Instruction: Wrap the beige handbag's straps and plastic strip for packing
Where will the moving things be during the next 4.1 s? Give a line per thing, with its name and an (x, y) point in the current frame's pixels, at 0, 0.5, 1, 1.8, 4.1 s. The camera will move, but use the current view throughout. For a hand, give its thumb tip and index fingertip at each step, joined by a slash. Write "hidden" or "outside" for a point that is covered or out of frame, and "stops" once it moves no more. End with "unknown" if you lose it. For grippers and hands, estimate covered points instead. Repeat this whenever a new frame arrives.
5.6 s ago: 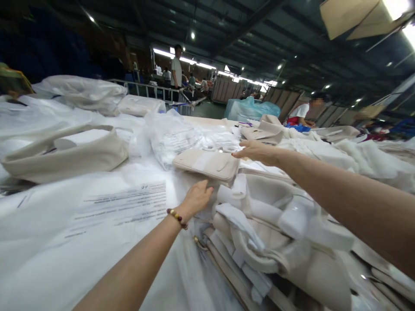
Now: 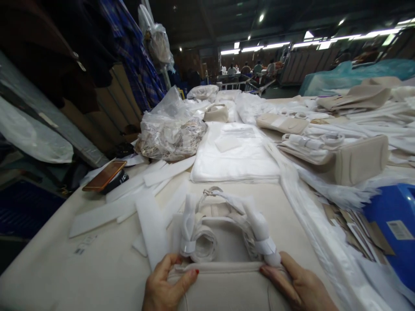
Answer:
beige handbag with wrapped straps: (228, 275) (222, 274) (220, 273) (215, 269) (225, 208)
right hand: (265, 266)/(269, 270) (260, 262)/(266, 269) (251, 246)/(255, 243) (245, 253)/(255, 233) (303, 209)/(290, 207)

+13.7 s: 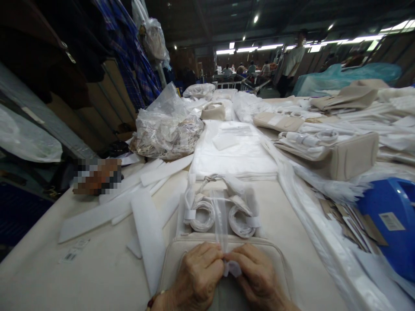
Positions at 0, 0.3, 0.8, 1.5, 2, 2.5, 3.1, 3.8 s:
translucent plastic strip: (224, 242) (223, 233) (226, 231) (226, 231) (222, 234) (219, 240) (221, 243) (221, 247)
left hand: (220, 263)/(226, 276) (212, 221)/(217, 218) (213, 211)/(214, 215) (220, 231)/(223, 210) (216, 214)/(220, 218) (210, 212)/(218, 211) (207, 272)/(226, 263) (214, 275)/(222, 267)
right hand: (235, 263)/(223, 261) (233, 261)/(226, 264) (238, 261)/(233, 264) (242, 260)/(231, 263) (240, 262)/(229, 268) (235, 269)/(227, 284) (235, 272)/(223, 282) (238, 268)/(220, 257)

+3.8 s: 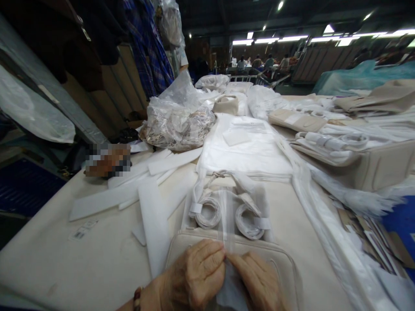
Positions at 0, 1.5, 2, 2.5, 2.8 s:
translucent plastic strip: (228, 246) (227, 268) (227, 277) outside (225, 282)
left hand: (221, 276)/(228, 267) (229, 267)/(235, 251) (232, 287)/(234, 252) (225, 281)/(233, 251) (223, 277)/(231, 258)
right hand: (245, 270)/(227, 257) outside unknown

